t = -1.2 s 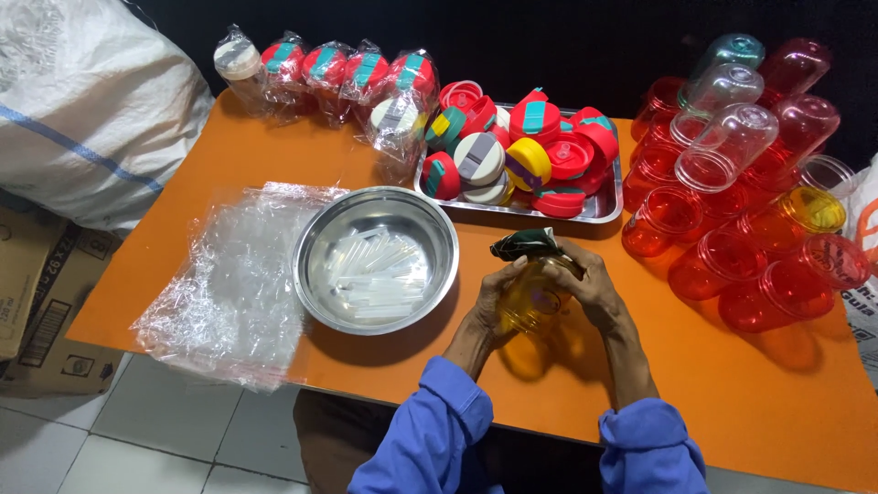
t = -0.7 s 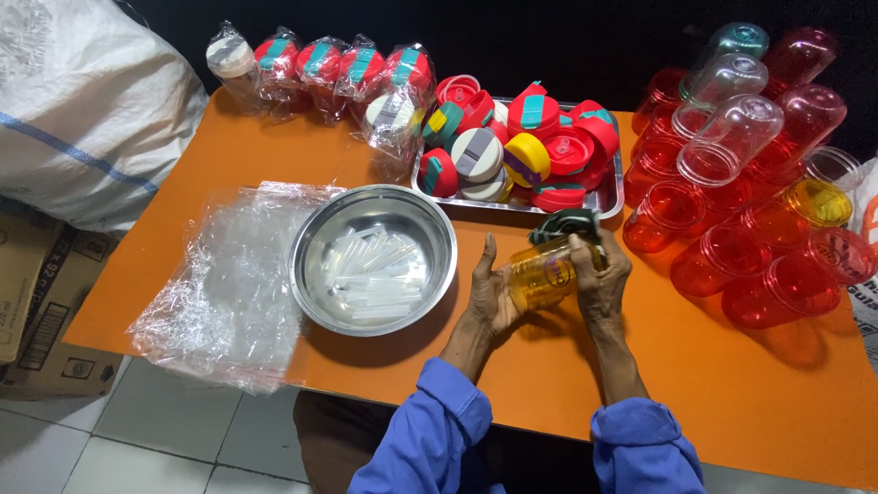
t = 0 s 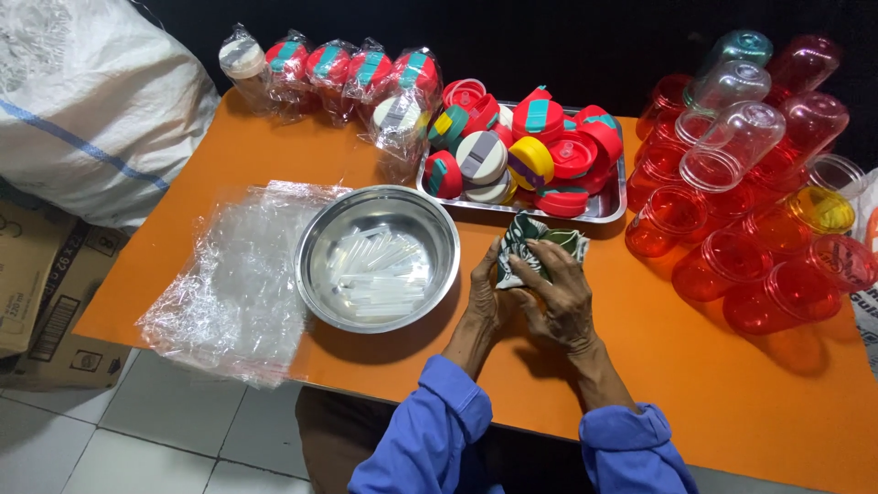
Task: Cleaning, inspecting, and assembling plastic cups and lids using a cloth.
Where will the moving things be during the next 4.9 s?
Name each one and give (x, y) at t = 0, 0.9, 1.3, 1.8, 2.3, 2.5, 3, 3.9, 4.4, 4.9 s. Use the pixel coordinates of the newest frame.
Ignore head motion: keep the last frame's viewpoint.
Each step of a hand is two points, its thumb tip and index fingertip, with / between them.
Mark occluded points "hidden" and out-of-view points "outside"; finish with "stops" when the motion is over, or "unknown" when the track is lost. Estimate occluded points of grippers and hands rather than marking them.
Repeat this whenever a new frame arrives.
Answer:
translucent yellow plastic cup: hidden (515, 266) (518, 262) (515, 257) (514, 255) (519, 257) (524, 255) (525, 248) (514, 247) (540, 267)
green and white leaf-patterned cloth: (538, 247) (549, 231) (552, 231) (547, 232) (543, 231) (552, 232) (556, 231) (555, 233) (561, 247) (564, 241)
left hand: (507, 236)/(526, 235) (507, 228)/(523, 227) (509, 237)/(521, 232) (504, 237)/(524, 227) (514, 245)/(513, 241) (518, 232)/(530, 223) (508, 239)/(522, 221) (525, 236)/(518, 220) (543, 256)/(505, 226) (558, 284)/(530, 238)
right hand: (512, 288)/(509, 258) (530, 294)/(544, 234) (549, 278)/(552, 235) (539, 274)/(547, 227) (528, 290)/(531, 238) (539, 282)/(543, 234) (553, 250)/(533, 224) (559, 233)/(554, 212) (540, 271)/(558, 236) (584, 248)/(547, 273)

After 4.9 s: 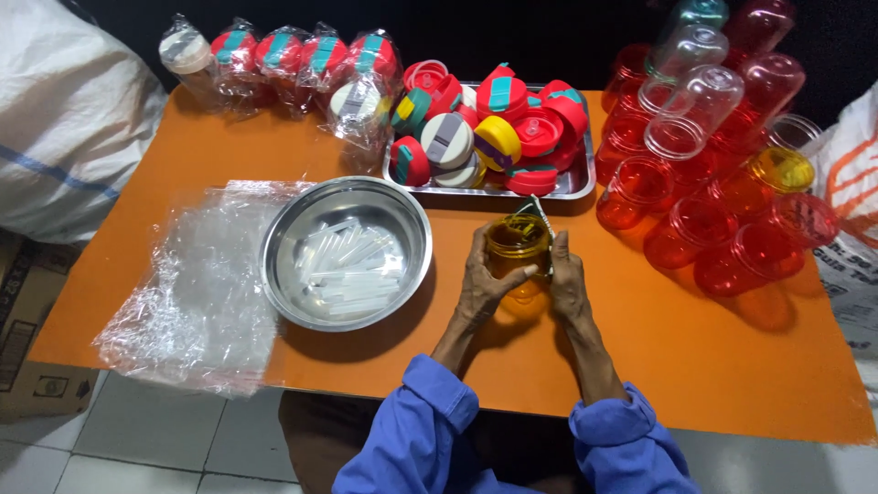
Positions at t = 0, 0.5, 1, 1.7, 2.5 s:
translucent yellow plastic cup: (517, 252) (506, 247) (521, 258) (536, 263) (572, 260)
green and white leaf-patterned cloth: (539, 224) (546, 247) (645, 317) (668, 333) (668, 333)
left hand: (536, 268)/(505, 224) (532, 264)/(485, 224) (546, 278)/(505, 230) (553, 290)/(515, 236) (542, 293)/(543, 242)
right hand: (560, 229)/(525, 258) (539, 266)/(538, 291) (680, 310)/(671, 305) (530, 296)/(584, 239) (545, 276)/(600, 235)

